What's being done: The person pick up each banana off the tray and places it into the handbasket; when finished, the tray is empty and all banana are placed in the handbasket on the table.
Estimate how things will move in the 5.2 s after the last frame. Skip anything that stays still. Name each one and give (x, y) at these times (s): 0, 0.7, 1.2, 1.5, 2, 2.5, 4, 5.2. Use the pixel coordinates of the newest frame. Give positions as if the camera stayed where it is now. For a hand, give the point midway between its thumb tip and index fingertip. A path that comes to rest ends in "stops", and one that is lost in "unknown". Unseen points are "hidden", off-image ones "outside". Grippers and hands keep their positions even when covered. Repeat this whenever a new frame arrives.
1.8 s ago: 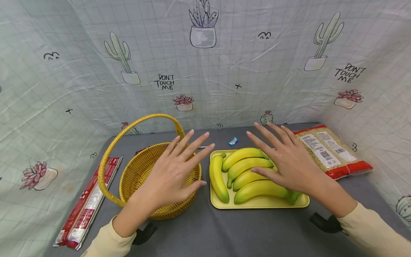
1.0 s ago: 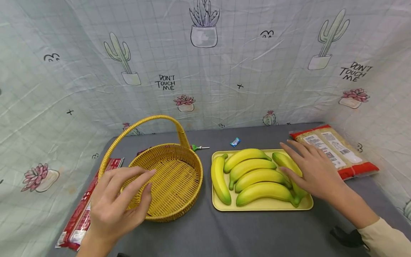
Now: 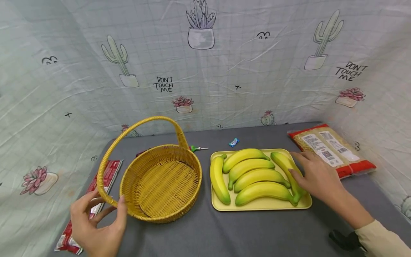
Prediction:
yellow banana: (289, 170) (288, 169) (287, 169) (287, 169) (291, 167) (286, 155) (233, 149) (189, 163)
right hand: (289, 163) (284, 164) (282, 167) (283, 166) (287, 162) (279, 151) (223, 145) (182, 153)

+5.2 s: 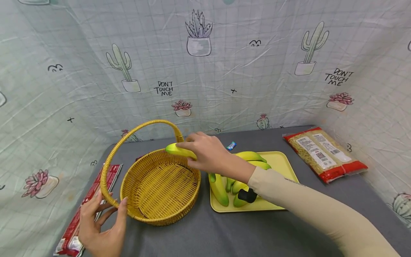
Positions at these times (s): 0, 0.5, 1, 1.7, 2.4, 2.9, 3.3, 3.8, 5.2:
yellow banana: (186, 153) (173, 155) (166, 158) (165, 161) (167, 162) (175, 157) stops
right hand: (181, 152) (164, 155) (160, 158) (160, 162) (162, 165) (156, 169) (169, 165) (189, 159) (236, 153)

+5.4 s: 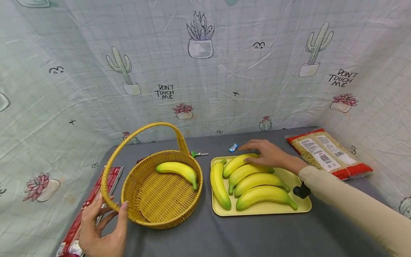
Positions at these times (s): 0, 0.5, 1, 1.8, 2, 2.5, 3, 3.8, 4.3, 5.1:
yellow banana: (241, 160) (241, 159) (241, 158) (241, 157) (241, 154) (239, 151) (230, 149) (205, 153) (188, 160) (167, 164)
right hand: (240, 156) (241, 158) (241, 159) (241, 158) (242, 154) (241, 152) (232, 150) (210, 152) (193, 160) (169, 163)

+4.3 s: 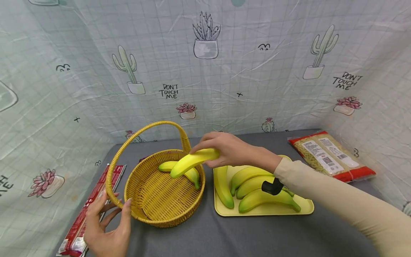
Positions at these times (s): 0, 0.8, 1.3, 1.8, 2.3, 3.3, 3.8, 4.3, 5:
yellow banana: (195, 158) (172, 162) (164, 163) (162, 169) (165, 173) (171, 177) stops
right hand: (197, 159) (172, 161) (162, 164) (159, 170) (160, 174) (161, 170) (166, 166) (187, 154) (224, 153)

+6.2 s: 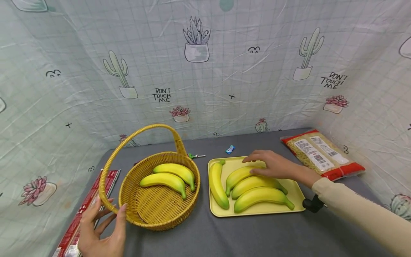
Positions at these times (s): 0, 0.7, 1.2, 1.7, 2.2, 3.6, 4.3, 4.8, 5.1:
yellow banana: (243, 173) (245, 171) (242, 169) (240, 167) (233, 163) (180, 165) (161, 172) (151, 178) (148, 179)
right hand: (245, 168) (245, 169) (244, 168) (246, 165) (238, 162) (188, 161) (165, 167) (152, 173) (148, 175)

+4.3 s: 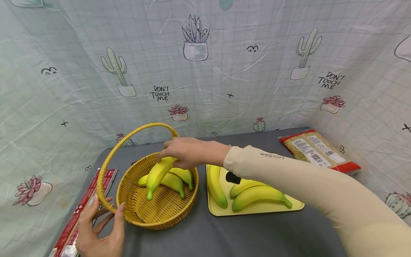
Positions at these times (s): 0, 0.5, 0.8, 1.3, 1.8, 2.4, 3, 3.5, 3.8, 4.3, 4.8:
yellow banana: (160, 170) (149, 176) (146, 178) (144, 180) (147, 187) (162, 191) stops
right hand: (163, 166) (150, 172) (146, 174) (146, 177) (149, 183) (147, 184) (161, 176) (179, 172) (192, 169) (211, 166) (230, 169)

